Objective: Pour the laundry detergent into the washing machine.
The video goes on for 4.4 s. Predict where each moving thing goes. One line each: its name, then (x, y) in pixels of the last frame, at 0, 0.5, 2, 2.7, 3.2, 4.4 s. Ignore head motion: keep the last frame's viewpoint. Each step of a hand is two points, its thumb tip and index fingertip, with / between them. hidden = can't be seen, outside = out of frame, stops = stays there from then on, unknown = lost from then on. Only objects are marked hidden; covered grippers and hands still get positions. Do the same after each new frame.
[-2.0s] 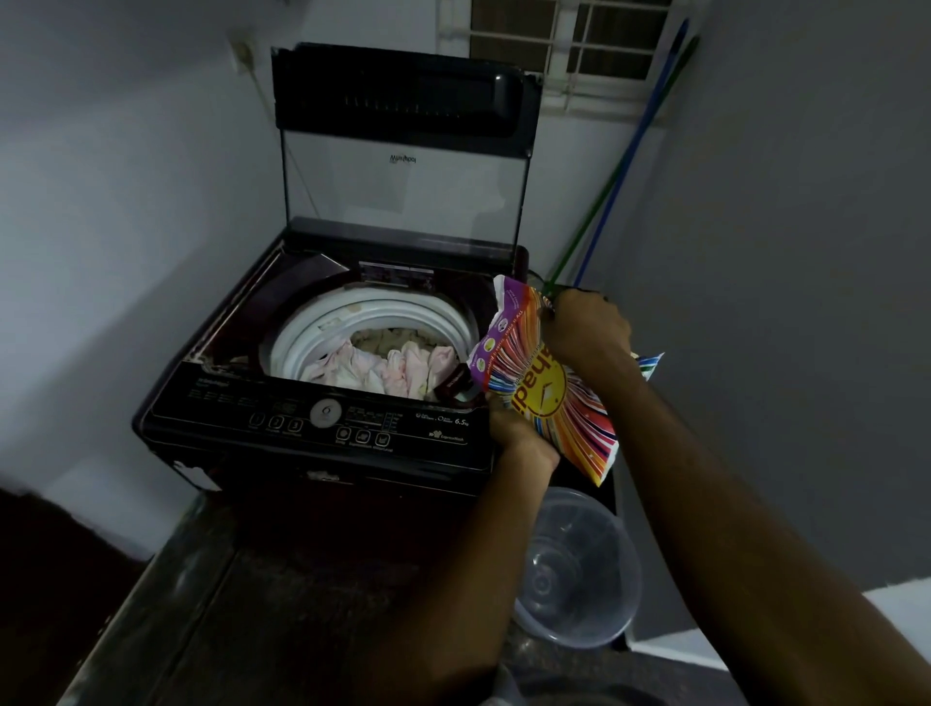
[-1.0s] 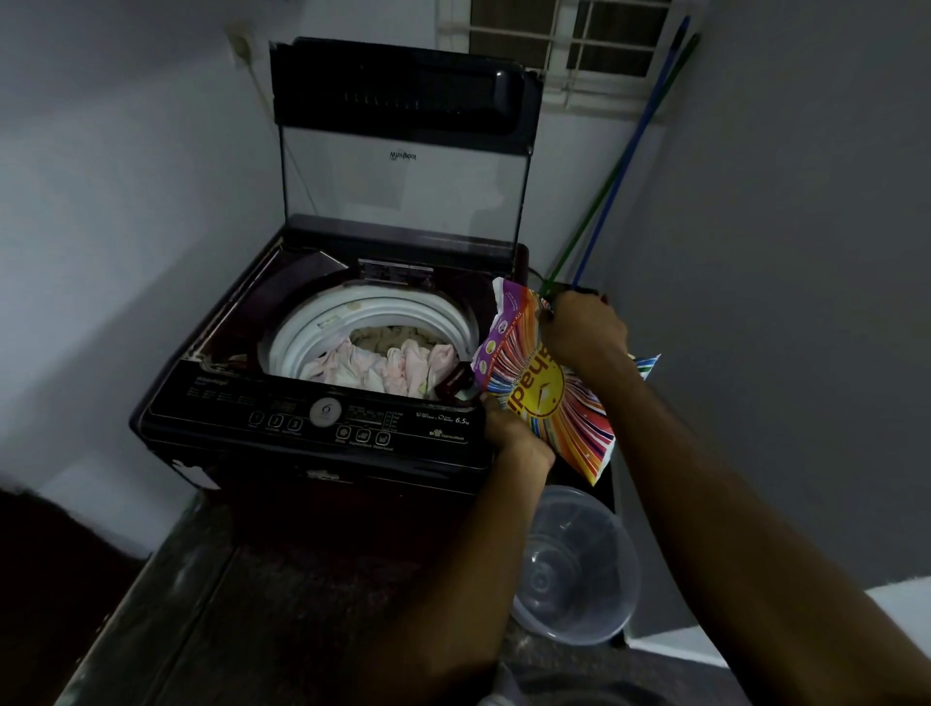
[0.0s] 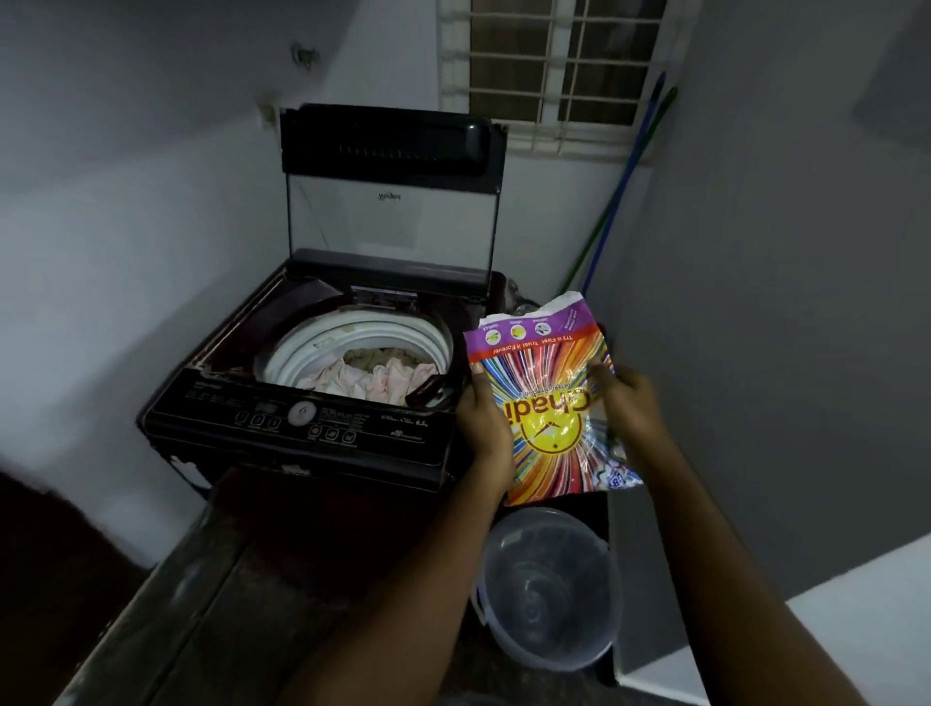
colorful Ghadi detergent bag: (548, 403) (547, 432) outside (74, 582) (104, 597) (100, 602)
left hand: (477, 371)/(502, 374) (445, 396)/(481, 389) outside (39, 607)/(43, 607) (72, 613)/(76, 615) (109, 610)/(103, 601)
right hand: (592, 360)/(580, 381) (577, 338)/(562, 365) (13, 441)/(23, 453) (112, 544)/(119, 542) (120, 556)/(129, 553) (132, 560)/(144, 562)

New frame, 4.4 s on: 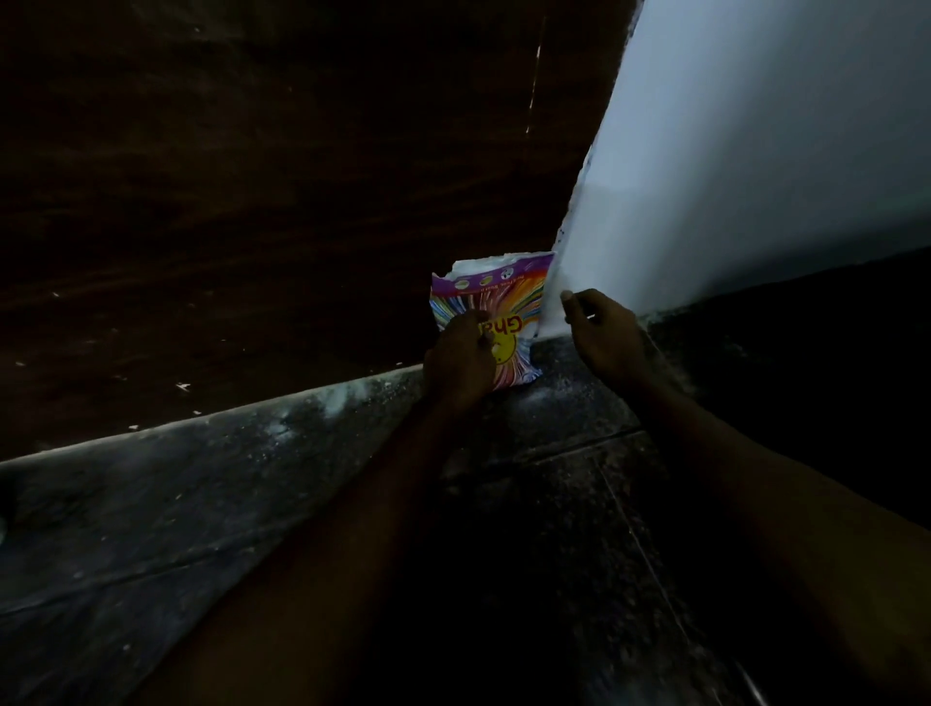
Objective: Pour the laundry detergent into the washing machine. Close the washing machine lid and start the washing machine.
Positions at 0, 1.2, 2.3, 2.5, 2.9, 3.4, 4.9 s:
colorful Ghadi detergent bag: (495, 313) (517, 284) stops

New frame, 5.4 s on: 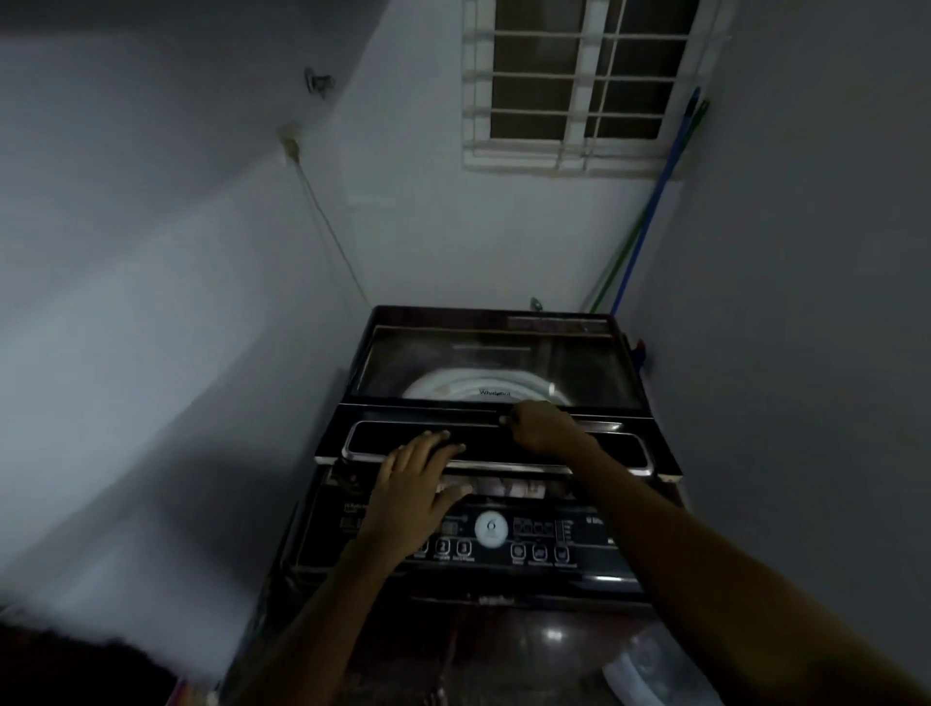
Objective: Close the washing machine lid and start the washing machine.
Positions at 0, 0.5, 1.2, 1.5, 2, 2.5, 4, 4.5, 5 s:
left hand: (464, 481)/(458, 448) (448, 505)/(454, 469) (436, 581)/(418, 547) (435, 581)/(415, 551) (436, 578)/(419, 516) (437, 583)/(429, 524) (434, 582)/(433, 539) (434, 584)/(442, 535) (435, 581)/(440, 536)
right hand: (503, 418)/(514, 431) (509, 450)/(508, 449) (527, 590)/(578, 507) (523, 593)/(577, 503) (518, 596)/(579, 492) stops

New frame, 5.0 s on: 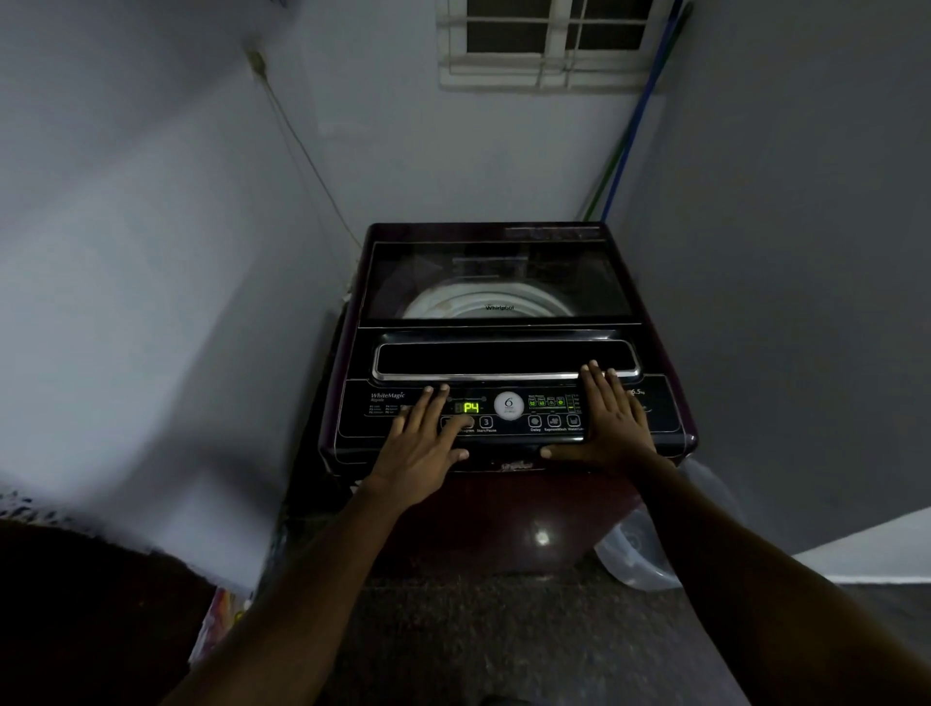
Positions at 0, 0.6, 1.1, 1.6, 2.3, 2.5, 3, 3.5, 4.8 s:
left hand: (463, 452)/(463, 414) (468, 450)/(464, 390) (480, 455)/(438, 365) stops

